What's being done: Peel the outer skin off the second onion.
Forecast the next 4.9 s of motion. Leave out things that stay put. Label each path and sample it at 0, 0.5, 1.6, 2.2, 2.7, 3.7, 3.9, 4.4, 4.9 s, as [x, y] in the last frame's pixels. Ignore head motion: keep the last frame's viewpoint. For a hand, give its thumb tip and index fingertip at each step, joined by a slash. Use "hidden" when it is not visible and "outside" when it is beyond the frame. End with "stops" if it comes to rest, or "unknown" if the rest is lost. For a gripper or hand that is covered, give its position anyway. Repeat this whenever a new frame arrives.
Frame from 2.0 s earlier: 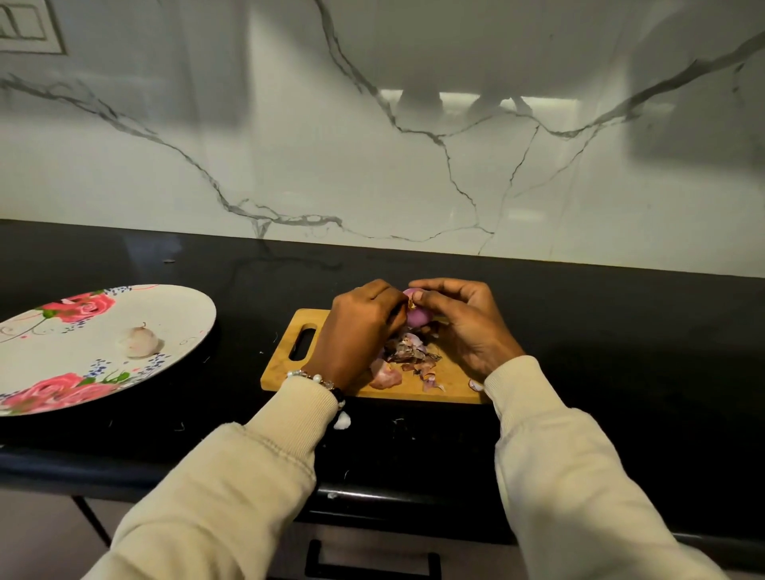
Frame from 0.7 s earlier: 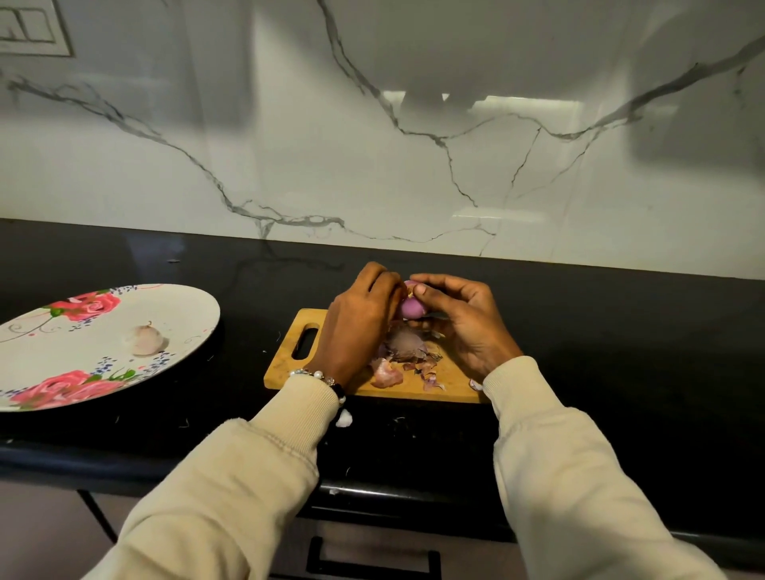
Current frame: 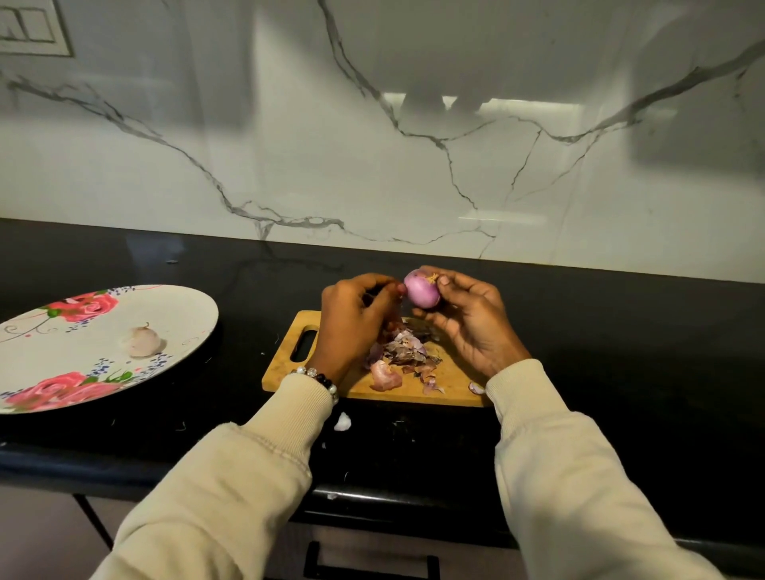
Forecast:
small purple onion: [422, 288] [416, 295] [416, 288] [435, 279] [418, 297] [413, 293] [419, 289] [414, 294] [433, 276]
left hand: [396, 285]/[402, 283] [401, 298]/[402, 299] [392, 299]/[395, 301] [397, 285]/[400, 290] [403, 293]/[400, 280] [386, 293]/[395, 291] [401, 286]/[406, 285] [389, 292]/[396, 292] [365, 288]/[374, 303]
right hand: [434, 282]/[420, 273] [429, 287]/[414, 277] [429, 283]/[412, 267] [450, 271]/[438, 256] [429, 285]/[414, 272] [426, 288]/[414, 274] [432, 284]/[420, 270] [423, 288]/[415, 272] [449, 271]/[440, 257]

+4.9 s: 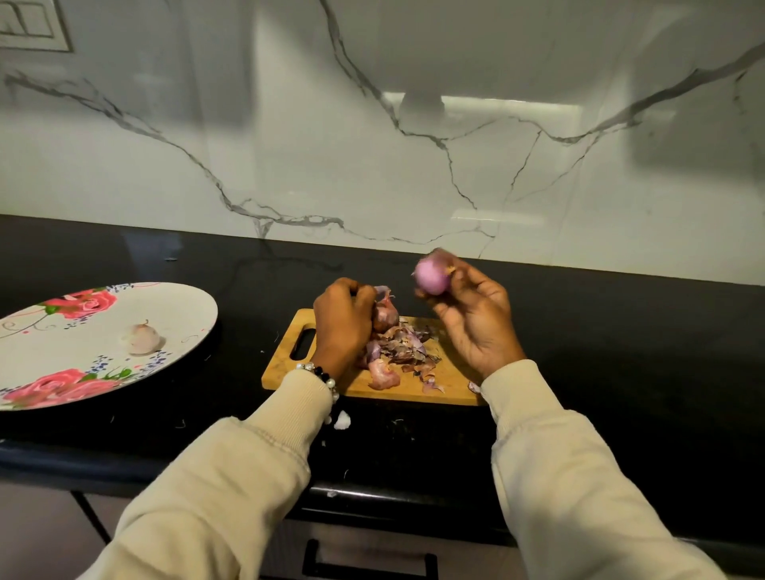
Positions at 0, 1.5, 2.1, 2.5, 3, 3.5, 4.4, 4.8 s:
small purple onion: [433, 275] [408, 303] [413, 295] [411, 295] [433, 279] [423, 296] [411, 311] [415, 309]
left hand: [365, 287]/[374, 302] [398, 297]/[388, 294] [395, 273]/[390, 267] [382, 285]/[387, 286] [356, 290]/[361, 271] [405, 290]/[407, 276] [398, 315]/[395, 298] [405, 314]/[413, 297]
right hand: [450, 271]/[441, 257] [415, 296]/[406, 279] [421, 287]/[412, 272] [419, 289]/[413, 272] [445, 277]/[436, 261] [431, 284]/[422, 267] [412, 300]/[401, 284] [419, 298]/[408, 283]

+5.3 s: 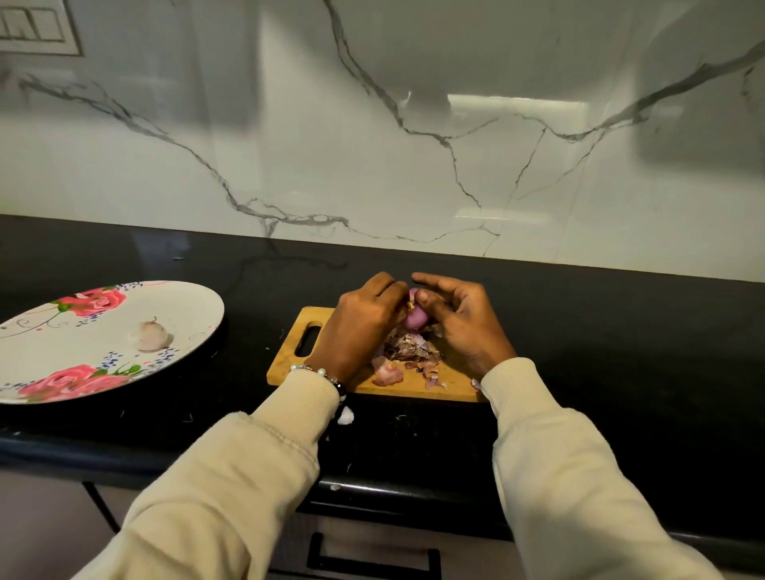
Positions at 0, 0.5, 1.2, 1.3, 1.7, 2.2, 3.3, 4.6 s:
left hand: [407, 304]/[403, 293] [401, 287]/[406, 272] [391, 287]/[397, 281] [394, 285]/[402, 278] [397, 301]/[399, 289] [395, 300]/[395, 293] [389, 282]/[399, 293] [412, 298]/[410, 290]

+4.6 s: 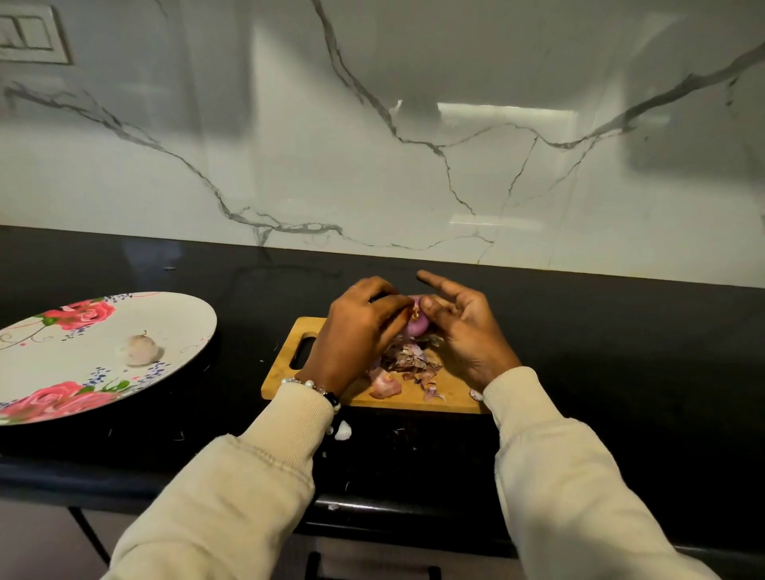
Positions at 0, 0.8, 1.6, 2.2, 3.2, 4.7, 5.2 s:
small purple onion: [416, 316] [414, 322] [417, 324] [416, 320] [419, 305] [423, 307] [427, 305]
left hand: [409, 308]/[406, 299] [404, 321]/[405, 308] [410, 321]/[410, 309] [409, 315]/[405, 303] [414, 300]/[404, 282] [412, 308]/[410, 290] [365, 298]/[382, 286]
right hand: [419, 302]/[418, 274] [420, 308]/[421, 276] [417, 307]/[425, 274] [419, 301]/[429, 268] [428, 289]/[445, 261] [431, 290]/[447, 257] [440, 283]/[447, 257]

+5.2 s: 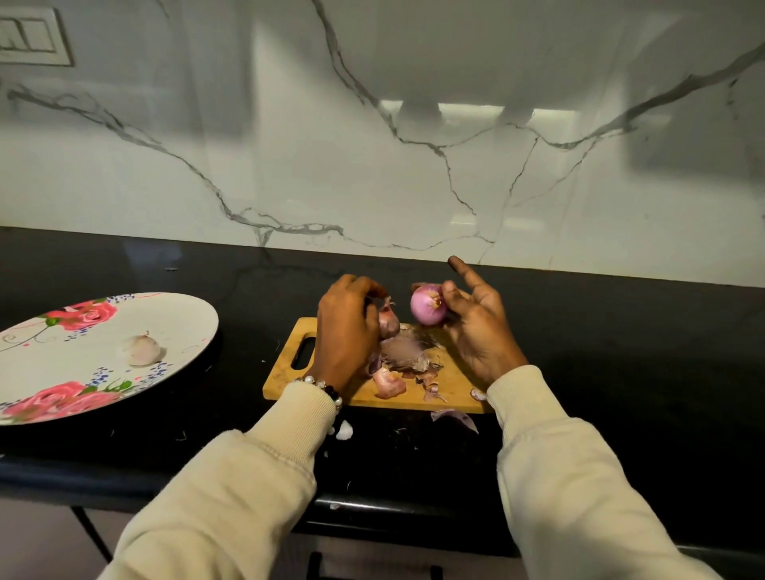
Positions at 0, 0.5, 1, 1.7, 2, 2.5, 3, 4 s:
small purple onion: [428, 305] [419, 307] [415, 314] [414, 314] [417, 313] [410, 326] [410, 331] [410, 303]
left hand: [366, 299]/[383, 286] [409, 306]/[411, 288] [406, 305]/[401, 302] [391, 302]/[399, 305] [409, 301]/[409, 292] [396, 297]/[398, 299] [392, 299]/[395, 306] [358, 275]/[369, 279]
right hand: [441, 284]/[448, 257] [424, 291]/[444, 259] [415, 303]/[438, 261] [419, 306]/[437, 261] [420, 306]/[419, 274] [412, 309]/[407, 304] [410, 309]/[405, 308] [403, 320]/[416, 287]

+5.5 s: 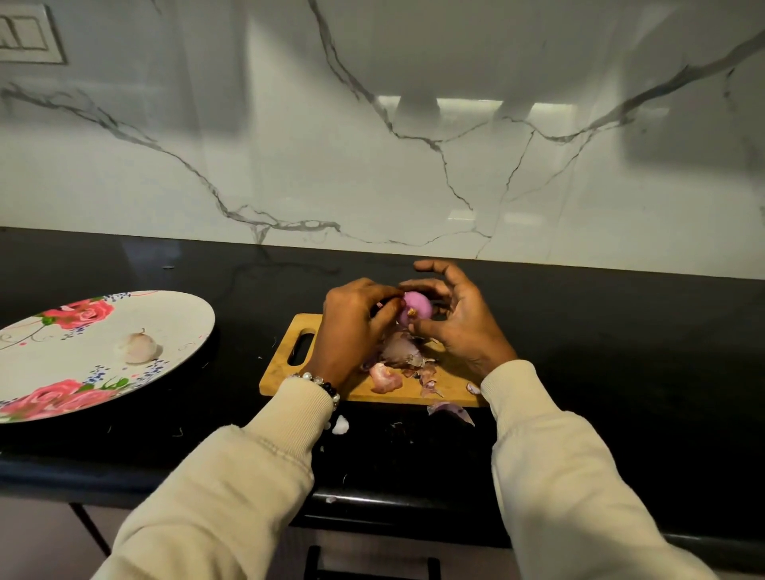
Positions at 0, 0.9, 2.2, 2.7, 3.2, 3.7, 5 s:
small purple onion: [415, 310] [408, 306] [407, 294] [416, 282] [432, 275] [417, 286] [422, 279]
left hand: [397, 299]/[400, 288] [383, 296]/[387, 306] [386, 282]/[374, 267] [379, 283]/[383, 267] [405, 291]/[400, 262] [398, 294]/[398, 291] [383, 295]/[372, 271]
right hand: [405, 326]/[414, 268] [402, 326]/[414, 267] [410, 307]/[425, 247] [425, 289]/[429, 246] [445, 273]/[437, 250] [415, 291]/[415, 266] [415, 288]/[425, 260]

